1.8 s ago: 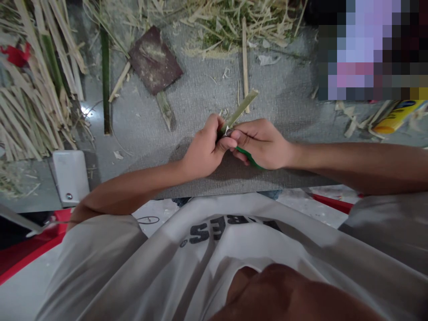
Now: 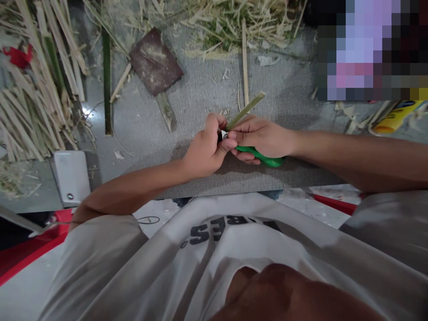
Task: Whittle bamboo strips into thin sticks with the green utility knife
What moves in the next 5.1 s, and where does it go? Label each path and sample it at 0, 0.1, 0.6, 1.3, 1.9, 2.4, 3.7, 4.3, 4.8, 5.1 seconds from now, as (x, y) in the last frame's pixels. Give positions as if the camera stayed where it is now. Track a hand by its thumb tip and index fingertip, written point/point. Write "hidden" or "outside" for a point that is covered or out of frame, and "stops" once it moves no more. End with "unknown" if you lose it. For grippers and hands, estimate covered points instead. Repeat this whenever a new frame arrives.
green utility knife: (251, 152) (251, 151) (249, 155) (246, 154) (245, 153) (249, 151) (252, 145) (265, 119) (259, 133) (259, 134)
short green bamboo strip: (244, 111) (244, 112) (242, 111) (242, 107) (243, 106) (243, 106) (239, 96) stops
left hand: (236, 146)/(225, 133) (235, 148)/(225, 133) (234, 152)/(223, 132) (231, 151)/(223, 129) (234, 140)/(225, 128) (232, 142)/(225, 129) (232, 121)/(222, 128) (229, 116)/(217, 127) (230, 117)/(214, 125) (227, 118)/(215, 124)
right hand: (220, 138)/(236, 151) (220, 138)/(237, 152) (222, 134)/(234, 151) (223, 130)/(233, 149) (224, 127)/(232, 147) (221, 132)/(233, 148) (224, 128)/(236, 146) (236, 101)/(247, 124) (229, 116)/(243, 135) (229, 111)/(243, 133)

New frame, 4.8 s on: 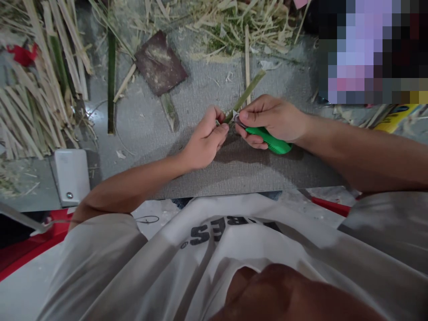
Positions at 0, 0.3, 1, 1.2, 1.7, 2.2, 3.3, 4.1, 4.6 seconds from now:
green utility knife: (262, 134) (262, 134) (270, 112) (269, 123) (277, 104) (270, 103) (253, 149) stops
short green bamboo strip: (244, 96) (244, 95) (238, 94) (240, 94) (237, 93) (238, 90) (247, 102) stops
left hand: (233, 118)/(217, 126) (230, 119)/(218, 125) (229, 115)/(215, 124) (230, 116)/(215, 125) (230, 117)/(215, 124) (232, 116)/(216, 121) (234, 135)/(224, 126) (238, 131)/(220, 129) (239, 136)/(222, 129)
right hand: (234, 116)/(246, 135) (234, 112)/(246, 134) (240, 91)/(251, 113) (236, 101)/(248, 121) (246, 79)/(256, 107) (261, 56)/(258, 87) (221, 134)/(236, 147) (221, 122)/(233, 143) (220, 137)/(237, 149)

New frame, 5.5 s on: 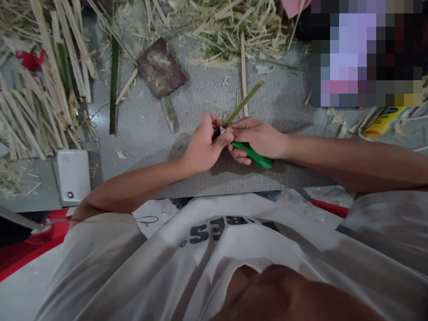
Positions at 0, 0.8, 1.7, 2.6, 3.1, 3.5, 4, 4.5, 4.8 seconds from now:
right hand: (216, 134)/(232, 149) (219, 134)/(234, 150) (217, 129)/(233, 148) (220, 132)/(236, 146) (224, 137)/(238, 149) stops

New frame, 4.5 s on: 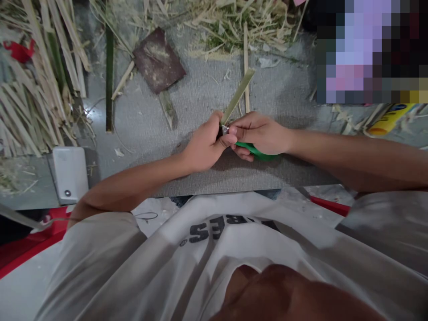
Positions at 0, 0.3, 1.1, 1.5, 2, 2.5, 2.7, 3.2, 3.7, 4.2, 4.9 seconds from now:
short green bamboo strip: (237, 96) (238, 98) (243, 100) (243, 97) (246, 101) (243, 100) (245, 100) (247, 103) (242, 98) stops

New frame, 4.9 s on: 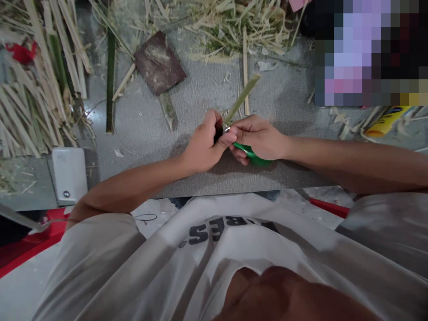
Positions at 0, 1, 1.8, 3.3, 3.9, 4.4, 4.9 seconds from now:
left hand: (233, 142)/(218, 131) (234, 145)/(218, 131) (236, 144)/(218, 133) (234, 149)/(220, 134) (235, 151)/(219, 133) (237, 143)/(217, 132) (235, 148)/(218, 134)
right hand: (226, 131)/(235, 148) (220, 138)/(237, 150) (221, 137)/(237, 150) (223, 138)/(237, 151) (226, 135)/(238, 151) (229, 127)/(237, 146) (225, 136)/(237, 151)

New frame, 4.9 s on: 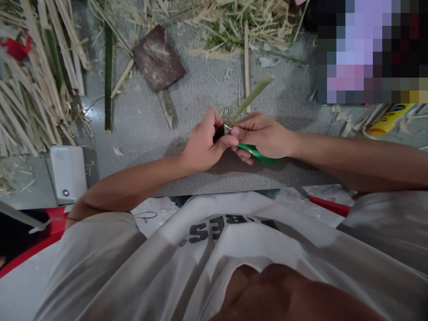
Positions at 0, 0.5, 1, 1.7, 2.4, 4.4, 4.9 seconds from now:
green utility knife: (250, 149) (247, 151) (250, 150) (247, 147) (271, 110) (254, 142) (259, 134)
short green bamboo strip: (249, 99) (237, 99) (248, 101) (247, 100) (236, 100) hidden hidden
left hand: (236, 147)/(218, 132) (237, 143)/(217, 130) (236, 156)/(222, 133) (238, 149)/(223, 131) (238, 137)/(219, 129) unknown
right hand: (226, 134)/(238, 149) (225, 138)/(240, 150) (229, 137)/(239, 151) (226, 131)/(245, 150) (249, 74)/(257, 111) (224, 130)/(241, 146) (231, 118)/(243, 136)

